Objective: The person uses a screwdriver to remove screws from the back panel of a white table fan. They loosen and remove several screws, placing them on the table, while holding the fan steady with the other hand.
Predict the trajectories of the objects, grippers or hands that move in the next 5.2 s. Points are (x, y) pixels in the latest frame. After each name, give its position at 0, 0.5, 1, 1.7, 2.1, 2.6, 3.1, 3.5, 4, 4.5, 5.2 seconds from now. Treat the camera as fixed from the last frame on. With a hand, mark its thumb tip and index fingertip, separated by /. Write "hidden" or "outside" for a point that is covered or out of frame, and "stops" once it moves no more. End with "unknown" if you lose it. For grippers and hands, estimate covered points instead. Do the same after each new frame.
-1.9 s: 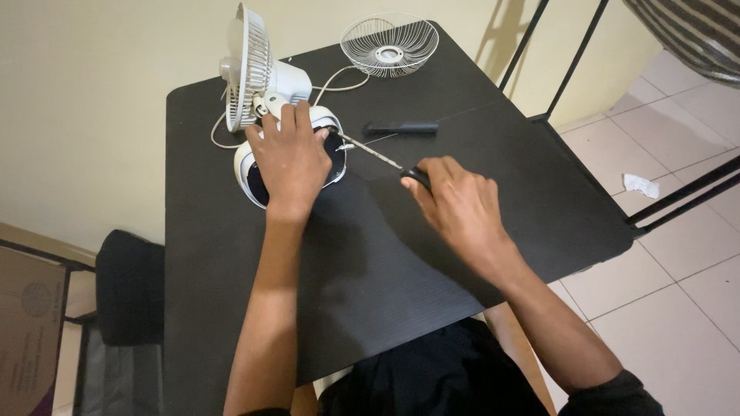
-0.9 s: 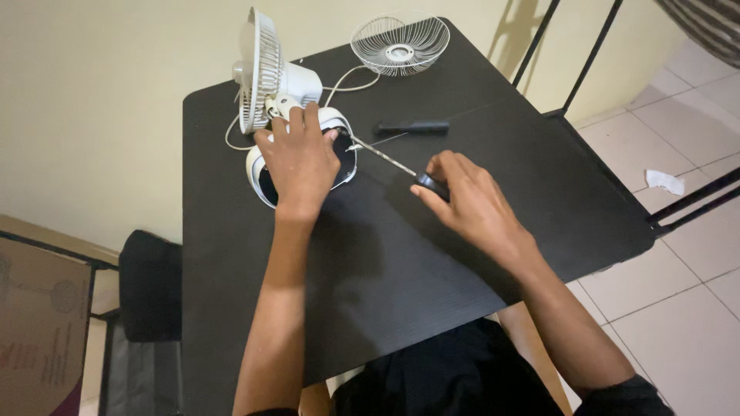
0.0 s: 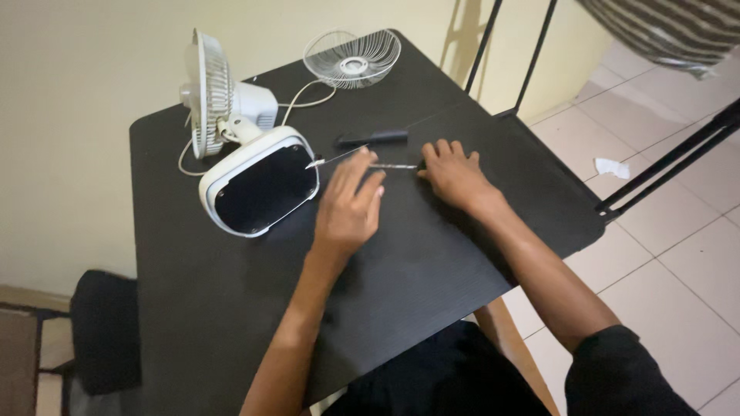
red and black screwdriver: (419, 168) (406, 186) stops
black cleaning brush: (372, 139) (372, 139) (370, 141) (364, 112) (314, 181) (306, 197) (289, 227) (286, 235) (296, 228) (304, 202) (337, 182)
left hand: (378, 188)/(380, 172) (382, 204)/(378, 180) (375, 202)/(370, 178) (271, 184)/(262, 170) (253, 189)/(204, 166) (216, 199)/(205, 172) (220, 197)/(205, 176) (222, 192)/(205, 177) stops
right hand: (422, 174)/(429, 155) (392, 159)/(399, 128) (389, 151)/(392, 120) (391, 132)/(390, 124) (350, 195)/(331, 167) (341, 209)/(325, 186) (319, 239)/(304, 220) (319, 247)/(302, 229) (325, 237)/(315, 222) (331, 212)/(321, 195) (359, 185)/(351, 173)

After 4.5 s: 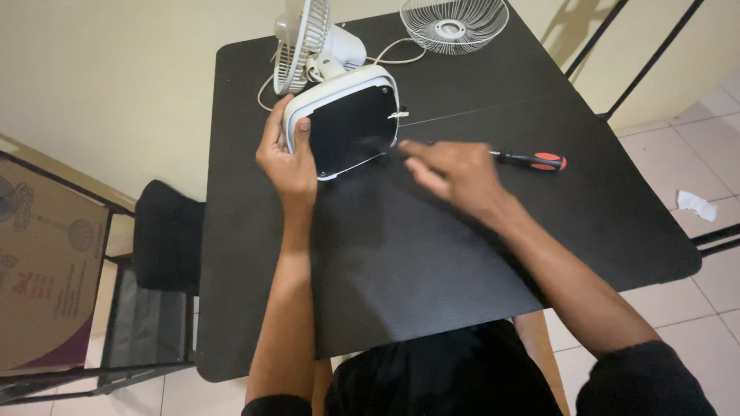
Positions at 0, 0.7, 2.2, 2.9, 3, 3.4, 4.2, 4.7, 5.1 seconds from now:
black cleaning brush: (391, 147) (430, 133) (413, 154) (427, 140) (425, 147) (417, 146) (346, 157) (344, 174) (359, 169)
right hand: (410, 165)/(404, 145) (447, 143)/(441, 129) (427, 159)/(425, 150) (445, 140)/(443, 137) (437, 147)/(438, 144) (431, 147)/(427, 138) (365, 178)/(355, 159) (362, 187)/(353, 175) (375, 180)/(369, 167)

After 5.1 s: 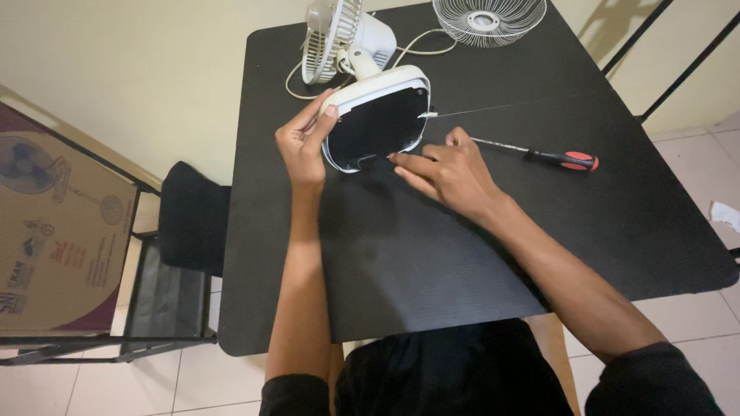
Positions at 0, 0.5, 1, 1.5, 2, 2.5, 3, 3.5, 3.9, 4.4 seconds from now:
white table fan: (363, 65) (365, 66) (367, 61) (373, 62) (372, 63) (377, 59) stops
red and black screwdriver: (530, 153) (530, 153) (530, 153) (530, 153) (530, 153) (530, 153) (530, 153) (530, 153) (530, 153) (601, 133)
black cleaning brush: (384, 162) (410, 124) (380, 154) (464, 107) (431, 126) (473, 111) (504, 93) (502, 106) (498, 106) (495, 117)
left hand: (331, 108)/(327, 88) (332, 108)/(328, 88) (333, 108)/(328, 90) (344, 107)/(330, 78) (351, 108)/(342, 84) (362, 107)/(345, 78) (413, 123)/(392, 78) (447, 139)/(452, 102) (467, 153)/(478, 119) (456, 151)/(464, 114)
right hand: (399, 173)/(394, 159) (432, 143)/(428, 125) (395, 174)/(387, 155) (475, 117)/(473, 101) (439, 143)/(436, 124) (475, 119)/(477, 106) (506, 92)/(503, 82) (507, 112)/(513, 95) (502, 120)/(515, 91) (534, 162)/(539, 138)

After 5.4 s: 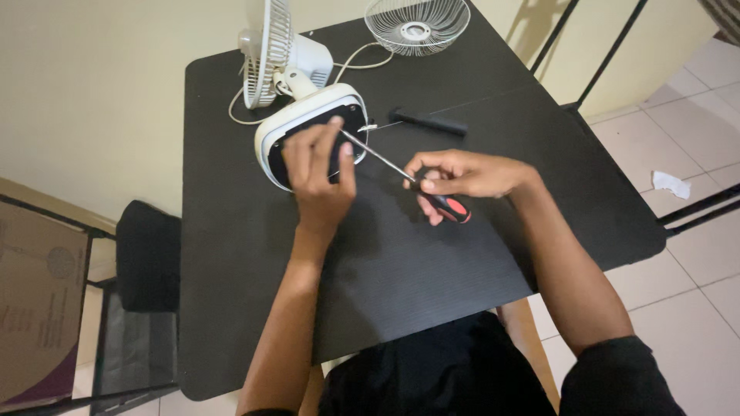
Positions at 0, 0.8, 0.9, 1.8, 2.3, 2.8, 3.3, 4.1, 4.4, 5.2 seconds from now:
red and black screwdriver: (415, 181) (375, 188) (376, 186) (343, 179) (332, 188) (327, 194) (323, 194) (315, 186) (317, 185) (306, 183)
left hand: (344, 146)/(335, 121) (318, 144)/(298, 111) (318, 145)/(297, 111) (314, 145)/(293, 110) (315, 145)/(294, 112) (299, 140)/(279, 118) stops

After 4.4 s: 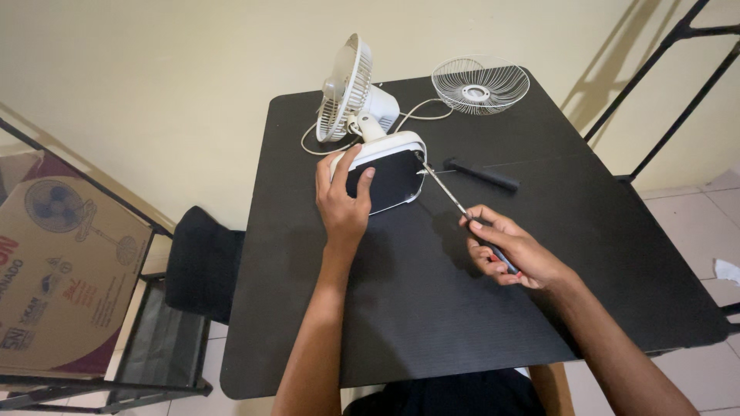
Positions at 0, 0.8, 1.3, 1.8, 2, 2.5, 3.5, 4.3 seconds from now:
red and black screwdriver: (471, 218) (470, 218) (469, 217) (467, 219) (466, 220) (483, 206) (480, 203) (474, 209)
right hand: (473, 222)/(463, 229) (473, 224)/(463, 227) (471, 224)/(463, 227) (466, 229)/(460, 229) (464, 231)/(459, 229) (483, 220)/(501, 203) (479, 216)/(497, 218) (474, 214)/(479, 224)

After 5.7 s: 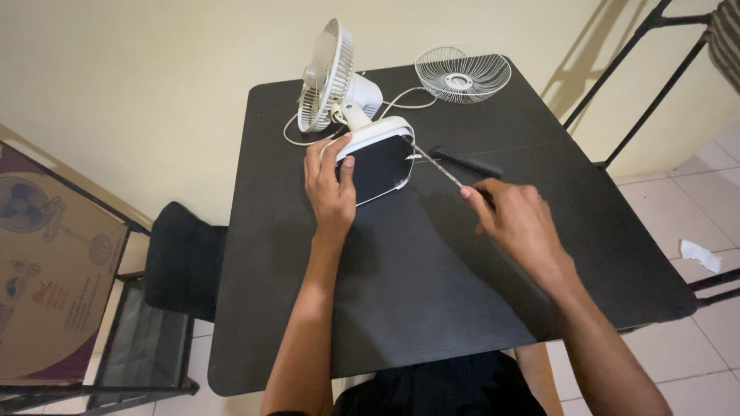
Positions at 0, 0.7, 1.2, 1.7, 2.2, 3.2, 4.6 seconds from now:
white table fan: (355, 117) (353, 115) (352, 113) (358, 117) (366, 123) stops
red and black screwdriver: (465, 188) (471, 189) (462, 186) (465, 206) (495, 210) (491, 213) (499, 204)
left hand: (351, 154)/(349, 138) (373, 157)/(357, 138) (393, 139)/(376, 118) (396, 144)/(384, 122) (411, 162)/(399, 130) (397, 167)/(383, 137) (395, 165)/(384, 133)
right hand: (467, 199)/(479, 201) (465, 200)/(489, 192) (456, 202)/(472, 186) (463, 209)/(452, 217) (534, 204)/(484, 205) (502, 224)/(492, 190) (514, 211)/(519, 197)

